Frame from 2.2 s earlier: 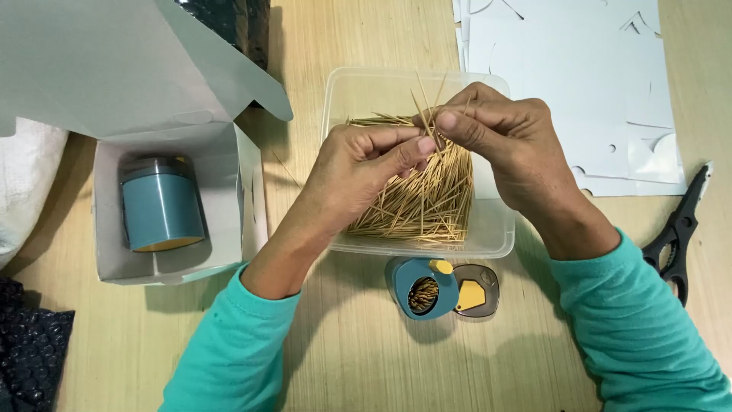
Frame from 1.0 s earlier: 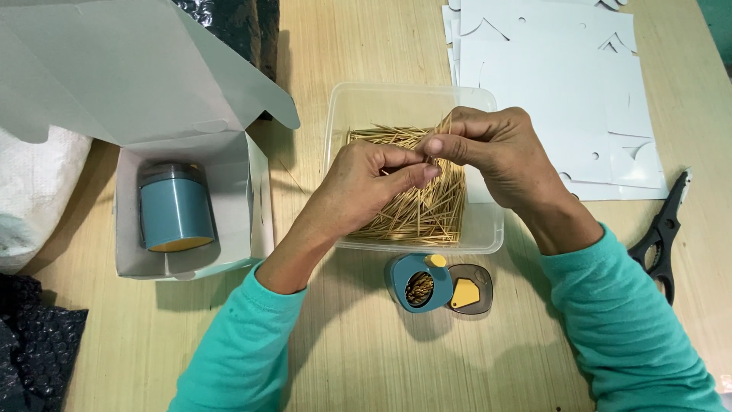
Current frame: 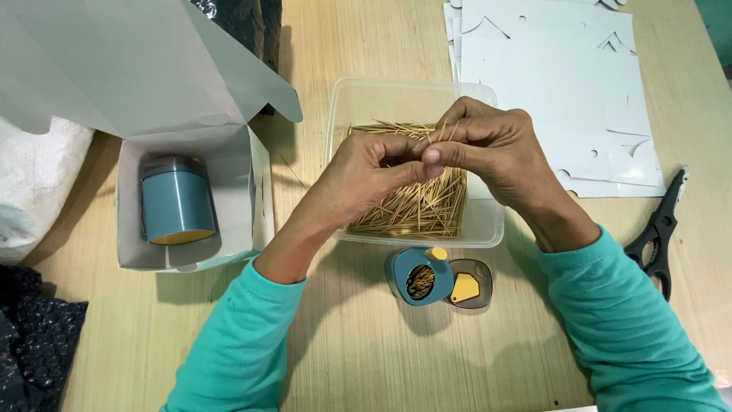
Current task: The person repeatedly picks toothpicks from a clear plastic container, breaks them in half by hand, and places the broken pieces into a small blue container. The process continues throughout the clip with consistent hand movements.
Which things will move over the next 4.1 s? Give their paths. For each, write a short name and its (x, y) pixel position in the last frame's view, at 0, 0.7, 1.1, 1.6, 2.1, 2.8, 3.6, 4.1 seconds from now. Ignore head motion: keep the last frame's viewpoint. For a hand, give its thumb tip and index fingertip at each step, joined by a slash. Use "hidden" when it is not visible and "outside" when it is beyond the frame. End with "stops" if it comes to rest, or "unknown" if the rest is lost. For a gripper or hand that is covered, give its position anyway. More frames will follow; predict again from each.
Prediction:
small bunch of wooden toothpicks: (432, 148) (434, 252) (419, 273) hidden hidden hidden hidden hidden
left hand: (439, 167)/(441, 165) (437, 260)/(428, 260) (413, 268)/(405, 269) (390, 249)/(381, 262) (387, 241)/(379, 250) (358, 213)/(349, 239) (380, 174)/(385, 181) (384, 164)/(380, 179)
right hand: (429, 155)/(423, 140) (456, 260)/(439, 240) (437, 278)/(410, 261) (424, 276)/(400, 258) (421, 274)/(417, 258) (434, 247)/(428, 215) (419, 172)/(415, 168) (442, 149)/(434, 136)

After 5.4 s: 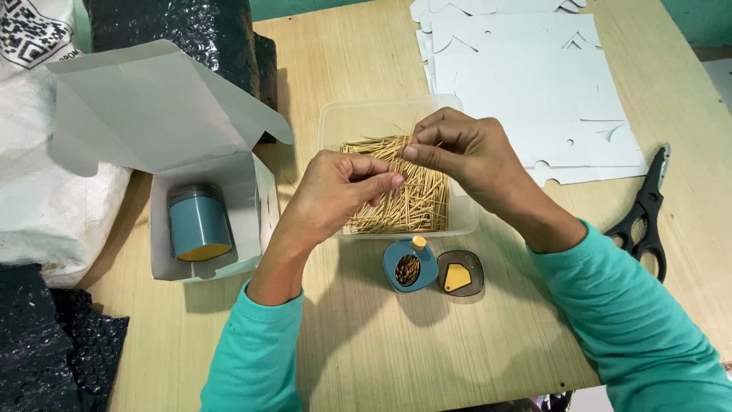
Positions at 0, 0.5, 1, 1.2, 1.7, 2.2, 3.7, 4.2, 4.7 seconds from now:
left hand: (404, 181)/(403, 182) (403, 181)/(405, 181) (403, 184)/(406, 182) (408, 186)/(408, 187) (404, 176)/(411, 164) (406, 176)/(411, 178) (374, 243)/(380, 251) (377, 242)/(378, 249) (364, 215)/(368, 224)
right hand: (404, 154)/(403, 154) (406, 152)/(408, 154) (408, 155)/(407, 152) (406, 158)/(405, 154) (407, 158)/(403, 150) (409, 152)/(394, 112) (403, 264)/(391, 251) (399, 263)/(396, 238) (396, 264)/(394, 218)

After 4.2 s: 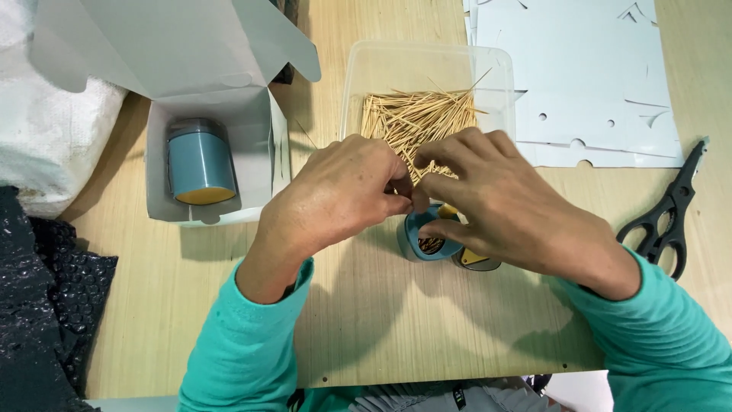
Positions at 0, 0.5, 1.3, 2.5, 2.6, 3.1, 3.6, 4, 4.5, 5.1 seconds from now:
small bunch of wooden toothpicks: hidden hidden hidden (446, 110) (449, 113) (443, 112) (451, 109) (444, 123) (418, 109) (418, 108)
left hand: (405, 206)/(404, 215) (394, 175)/(396, 186) (384, 109)/(388, 113) (437, 130)/(435, 138) (438, 133)/(440, 138) (438, 131)/(441, 135) (440, 134)/(444, 135) (444, 141)/(444, 148) (420, 120)/(420, 110) (426, 114)/(427, 106)
right hand: (425, 232)/(426, 205) (426, 233)/(429, 182) (448, 130)/(435, 124) (454, 107)/(456, 110) (460, 104)/(467, 119) (450, 113)/(451, 116) (476, 86)/(474, 76) (455, 112)/(441, 83) (449, 143)/(443, 140) (457, 139)/(455, 132)

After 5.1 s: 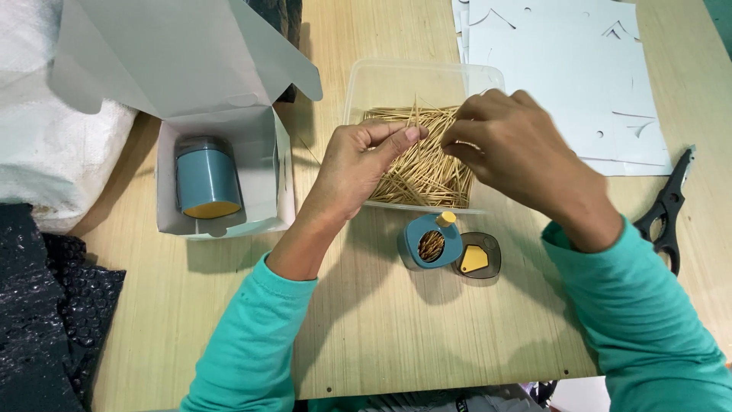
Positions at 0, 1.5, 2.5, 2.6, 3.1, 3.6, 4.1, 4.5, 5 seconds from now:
small bunch of wooden toothpicks: (414, 124) (444, 173) (427, 244) hidden hidden hidden hidden hidden hidden
left hand: (421, 129)/(422, 121) (456, 179)/(435, 200) (408, 243)/(411, 246) (403, 242)/(405, 249) (396, 238)/(409, 249) (378, 234)/(397, 249) (394, 256)/(409, 274) (398, 254)/(410, 269) (386, 259)/(404, 273)
right hand: (452, 152)/(450, 145) (447, 168)/(448, 157) (433, 250)/(423, 237) (439, 244)/(432, 229) (420, 245)/(423, 216) (436, 234)/(443, 201) (441, 230)/(443, 201) (458, 245)/(453, 206) (438, 231)/(450, 202)

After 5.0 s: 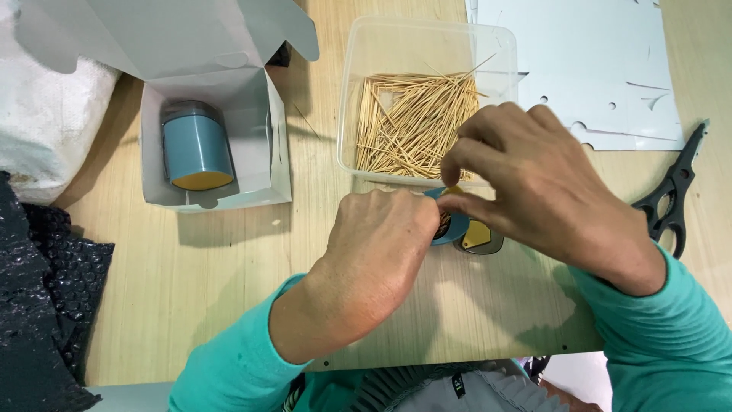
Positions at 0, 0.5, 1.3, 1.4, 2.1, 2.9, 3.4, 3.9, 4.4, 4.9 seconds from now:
small bunch of wooden toothpicks: hidden hidden hidden hidden hidden hidden (420, 84) (432, 73) stops
left hand: (385, 234)/(403, 248) (385, 231)/(404, 245) (395, 229)/(408, 242) (385, 233)/(405, 246) (424, 202)/(410, 215) (398, 85)/(402, 89) (403, 96)/(400, 101) (427, 64)/(427, 67) (413, 70)/(418, 70) (422, 72)/(425, 66)
right hand: (440, 204)/(453, 173) (447, 208)/(445, 175) (456, 216)/(455, 180) (441, 207)/(438, 186) (481, 170)/(488, 145) (449, 101)/(434, 94) (437, 84)/(431, 83) (433, 89)/(426, 84) (431, 87)/(424, 79) (428, 90)/(423, 89)

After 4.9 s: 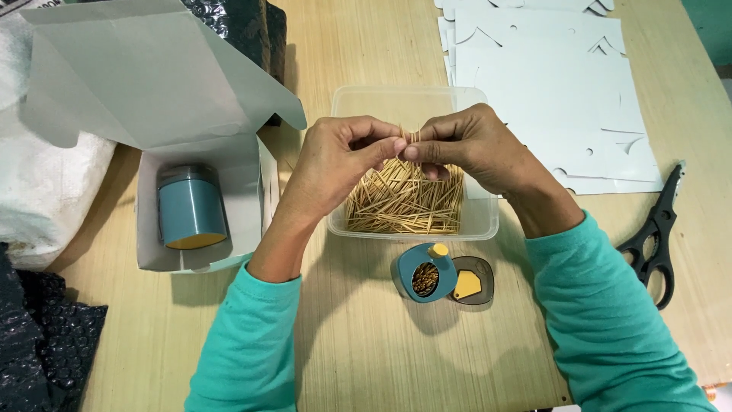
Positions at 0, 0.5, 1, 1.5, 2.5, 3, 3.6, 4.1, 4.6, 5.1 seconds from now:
small bunch of wooden toothpicks: (409, 143) (412, 146) (409, 146) (410, 162) hidden hidden hidden hidden hidden hidden
small bunch of wooden toothpicks: hidden hidden hidden hidden hidden hidden hidden hidden (402, 167) (400, 145)
left hand: (402, 143)/(405, 136) (420, 160)/(415, 153) (418, 163)/(413, 172) (421, 183)/(405, 204) (393, 245)/(389, 259) (389, 242)/(381, 254) (387, 231)/(379, 245) (378, 197)/(376, 195) (378, 183)/(380, 189) (406, 161)/(391, 189)
right hand: (409, 156)/(405, 154) (410, 149)/(407, 140) (414, 135)/(411, 127) (412, 152)/(404, 125) (425, 257)/(424, 253) (414, 266)/(423, 265) (414, 254)/(417, 225) (421, 180)/(419, 178) (425, 174)/(422, 169) (440, 135)/(438, 131)

